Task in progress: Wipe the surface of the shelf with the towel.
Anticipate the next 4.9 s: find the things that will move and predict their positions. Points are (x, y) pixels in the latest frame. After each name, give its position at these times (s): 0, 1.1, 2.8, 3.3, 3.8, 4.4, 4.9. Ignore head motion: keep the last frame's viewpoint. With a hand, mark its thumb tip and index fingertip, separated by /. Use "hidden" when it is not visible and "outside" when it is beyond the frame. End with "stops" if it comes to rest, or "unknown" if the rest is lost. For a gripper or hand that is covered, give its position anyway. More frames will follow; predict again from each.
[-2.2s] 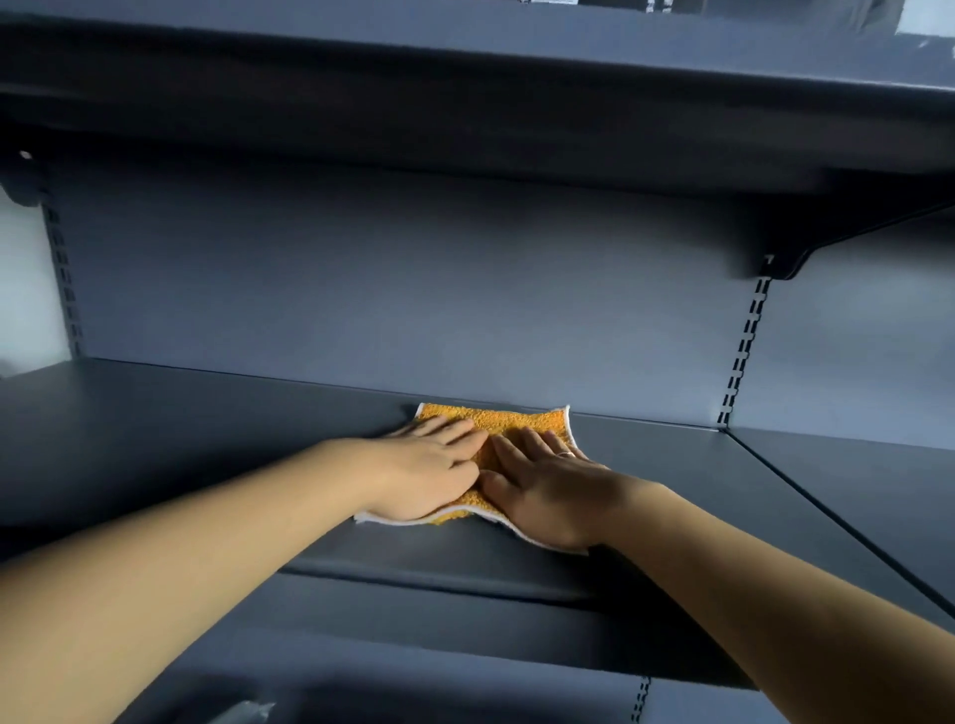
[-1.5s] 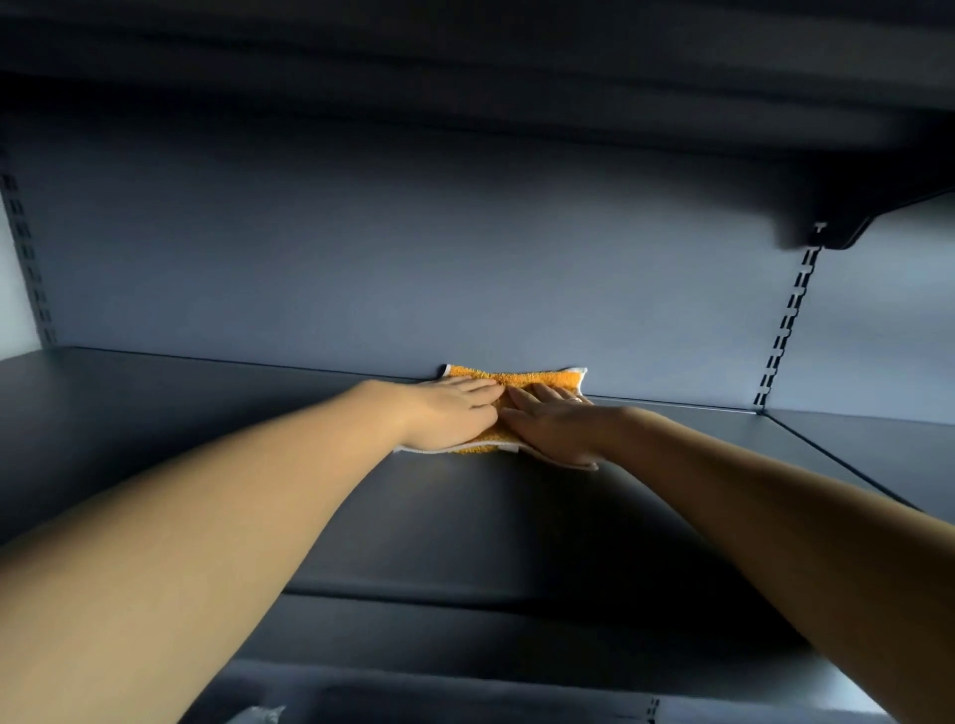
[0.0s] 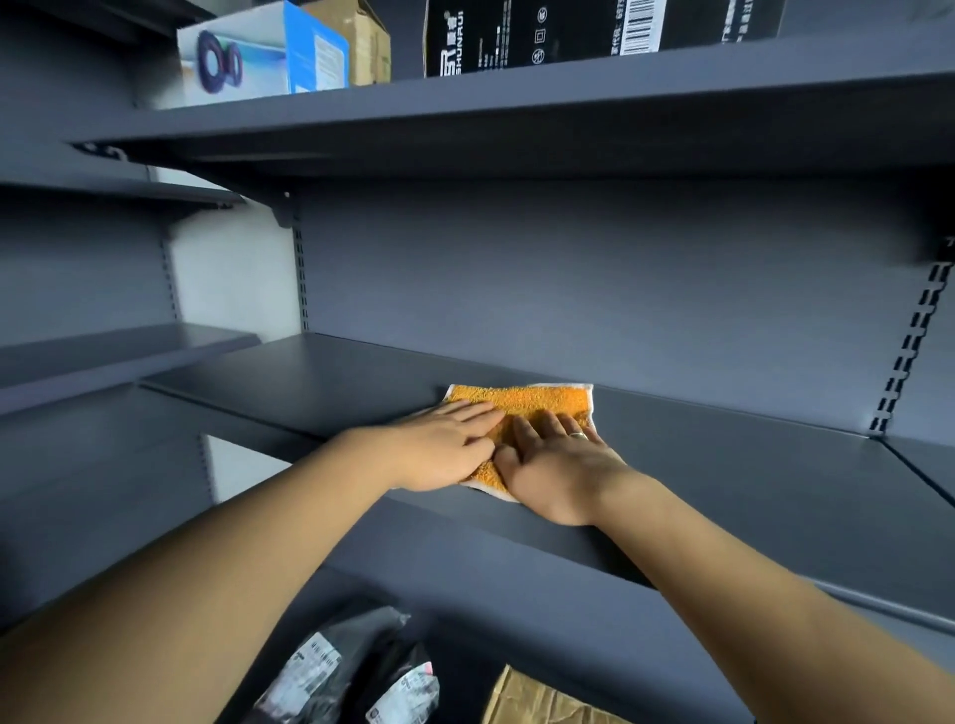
orange towel: (510, 430) (422, 415) (475, 379) (443, 373) (416, 379) (350, 406) (372, 382)
left hand: (487, 432)/(502, 404) (414, 409)/(443, 382) (459, 372)/(481, 360) (422, 373)/(437, 360) (395, 376)/(415, 358) (340, 395)/(371, 372) unknown
right hand: (496, 442)/(517, 410) (387, 415)/(449, 399) (448, 373)/(487, 372) (414, 369)/(459, 371) (395, 379)/(439, 374) (310, 400)/(380, 385) (341, 374)/(403, 373)

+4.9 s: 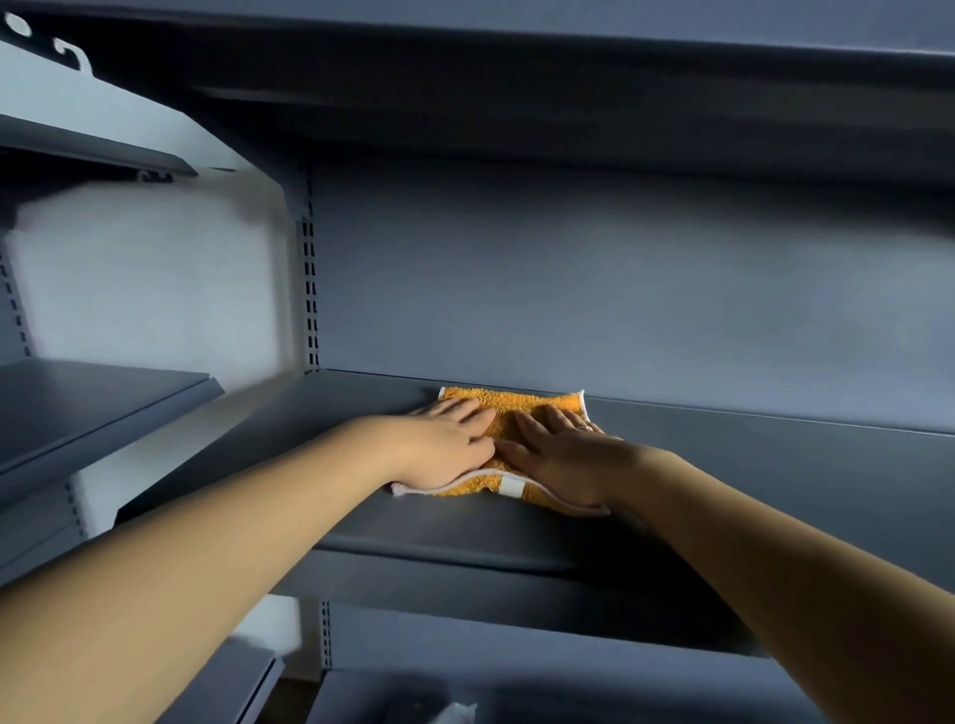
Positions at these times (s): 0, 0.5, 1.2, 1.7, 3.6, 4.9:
orange towel: (504, 445) (501, 415) (447, 405) (425, 456) (337, 396) (227, 532)
right hand: (500, 448)/(511, 422) (485, 415)/(510, 394) (430, 402)/(461, 383) (398, 461)/(435, 431) (321, 388)/(357, 375) (218, 512)/(239, 528)

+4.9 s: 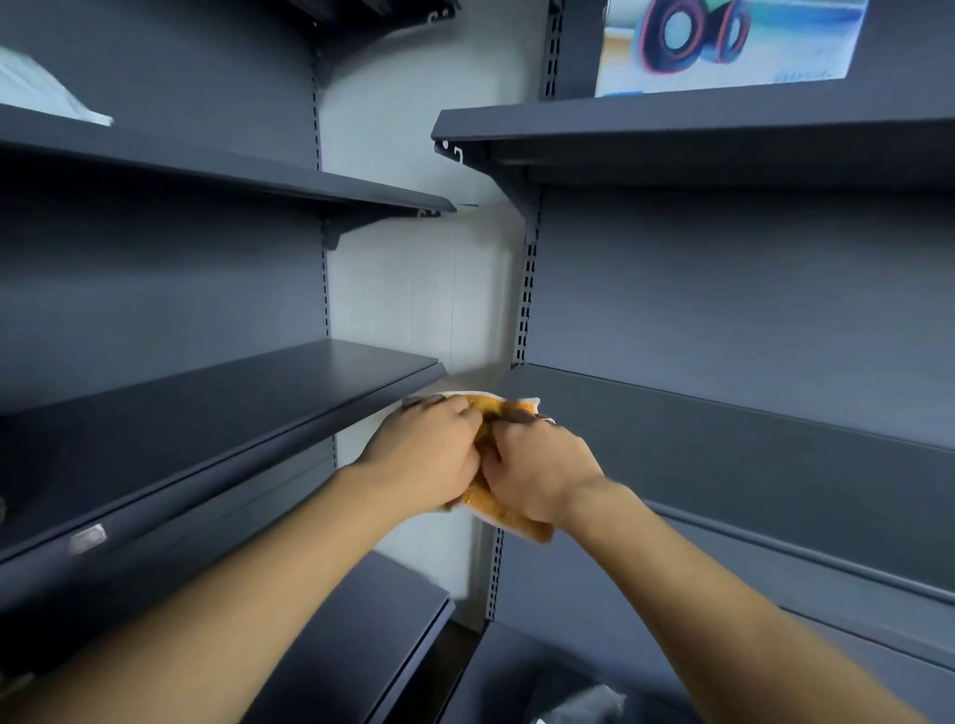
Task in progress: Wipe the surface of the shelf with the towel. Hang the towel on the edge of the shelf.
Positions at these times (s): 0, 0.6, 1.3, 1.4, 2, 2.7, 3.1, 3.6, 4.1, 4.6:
orange towel: (492, 460) (663, 552) outside outside outside hidden hidden hidden hidden hidden
left hand: (468, 434)/(468, 430) (638, 441)/(642, 431) (954, 484)/outside outside outside unknown
right hand: (491, 445)/(496, 461) (705, 455)/(692, 460) outside outside outside unknown

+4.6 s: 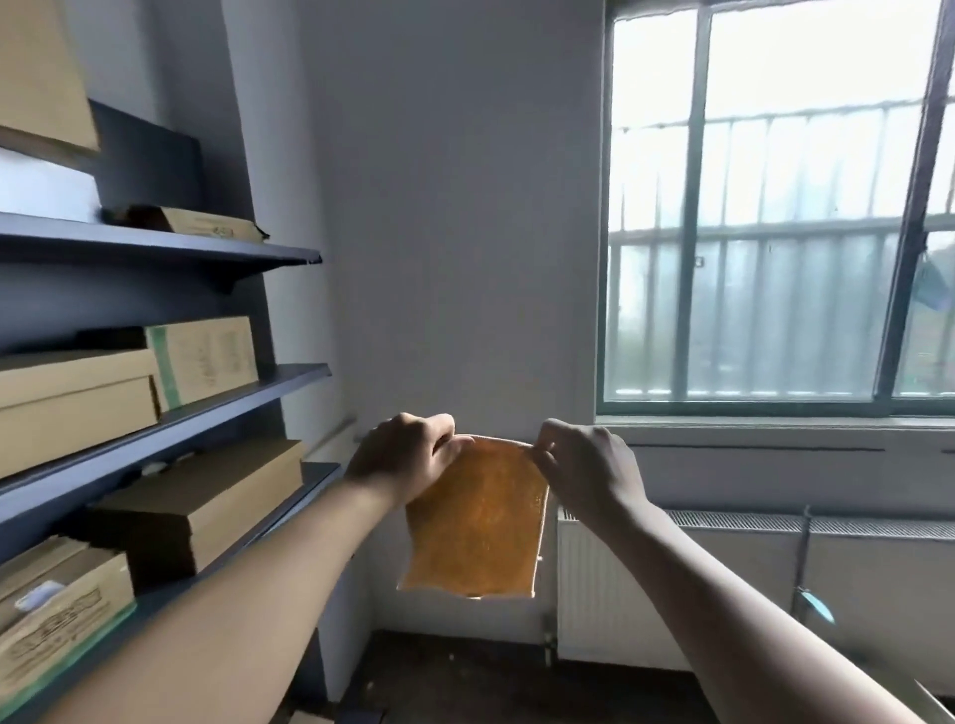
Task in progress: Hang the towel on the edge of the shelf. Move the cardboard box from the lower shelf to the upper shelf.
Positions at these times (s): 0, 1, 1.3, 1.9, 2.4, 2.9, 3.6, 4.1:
orange towel: (477, 517) (472, 390) (384, 384) (296, 397) (297, 412) (303, 405) (302, 386) (302, 386)
left hand: (471, 436)/(442, 447) (463, 341)/(451, 348) (396, 339)/(388, 347) (312, 338)/(300, 341) (298, 352)/(290, 356) (298, 339)/(292, 346) (195, 334)/(171, 322) (194, 343)/(165, 324)
right hand: (533, 443)/(542, 447) (487, 335)/(488, 338) (417, 333)/(416, 336) (333, 334)/(326, 339) (302, 353)/(293, 350) (294, 344)/(281, 338) (230, 323)/(221, 303) (226, 332)/(222, 314)

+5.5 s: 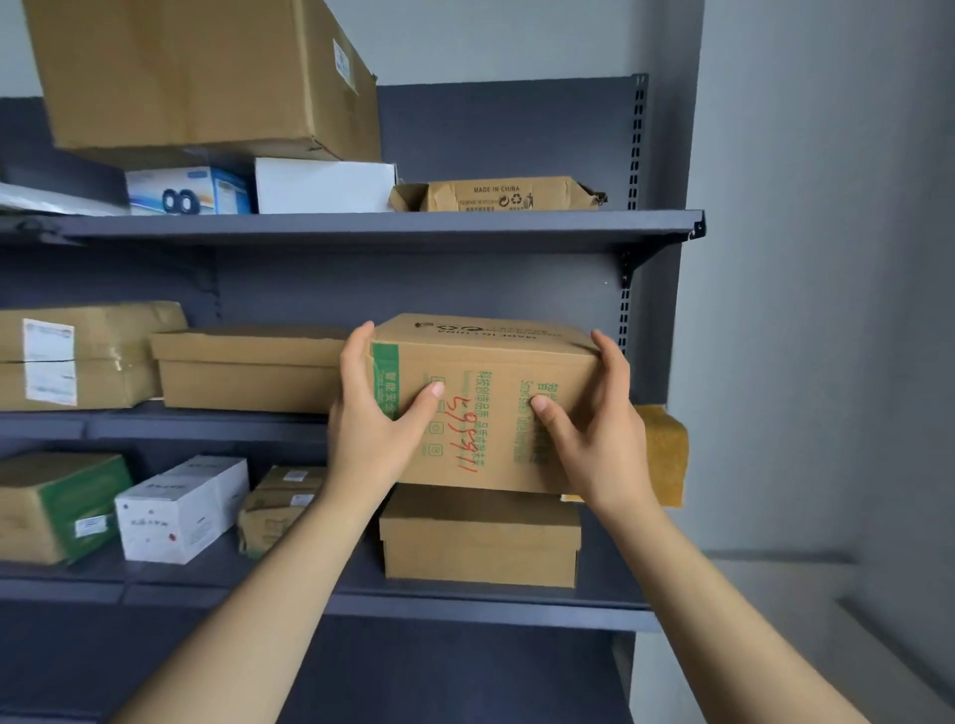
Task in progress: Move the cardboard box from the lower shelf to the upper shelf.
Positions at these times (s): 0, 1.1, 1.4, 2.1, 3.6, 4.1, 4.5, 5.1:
cardboard box with green stripe and red writing: (483, 405) outside outside (491, 699) (493, 663) stops
plain brown lidded shoebox: (251, 370) (251, 370) (251, 370) (251, 370) (251, 370) (251, 370) (251, 370) (279, 373)
left hand: (435, 389)/(370, 325) outside/(329, 666) outside/(369, 673) (444, 709)/(426, 681) (416, 707)/(399, 669) (286, 577)/(276, 527) (201, 415)/(183, 370) (190, 340)/(155, 316)
right hand: (540, 400)/(595, 335) outside/(508, 694) outside/(521, 698) (539, 717)/(550, 699) (470, 709)/(507, 681) (325, 587)/(377, 536) (264, 413)/(320, 369) (323, 346)/(365, 325)

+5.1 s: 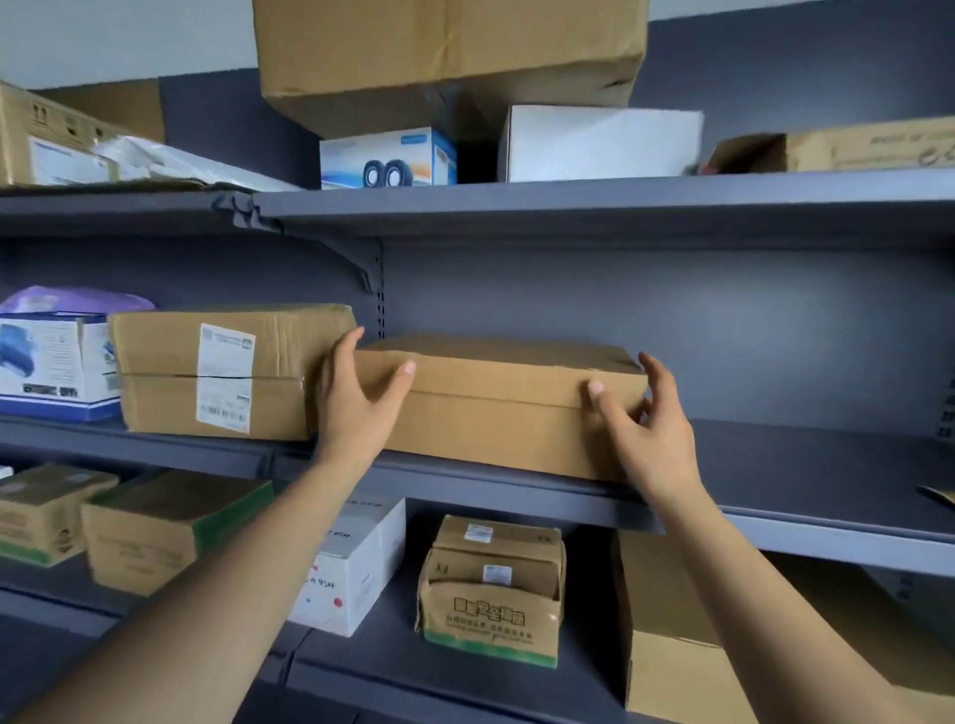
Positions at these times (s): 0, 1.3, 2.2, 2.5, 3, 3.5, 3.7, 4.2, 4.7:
plain brown lidded shoebox: (497, 408) (412, 563) outside outside outside outside outside outside outside
left hand: (406, 362)/(359, 326) (124, 552)/(70, 468) outside outside outside outside outside outside outside
right hand: (595, 380)/(638, 349) (493, 685)/(670, 574) outside outside outside outside outside outside outside

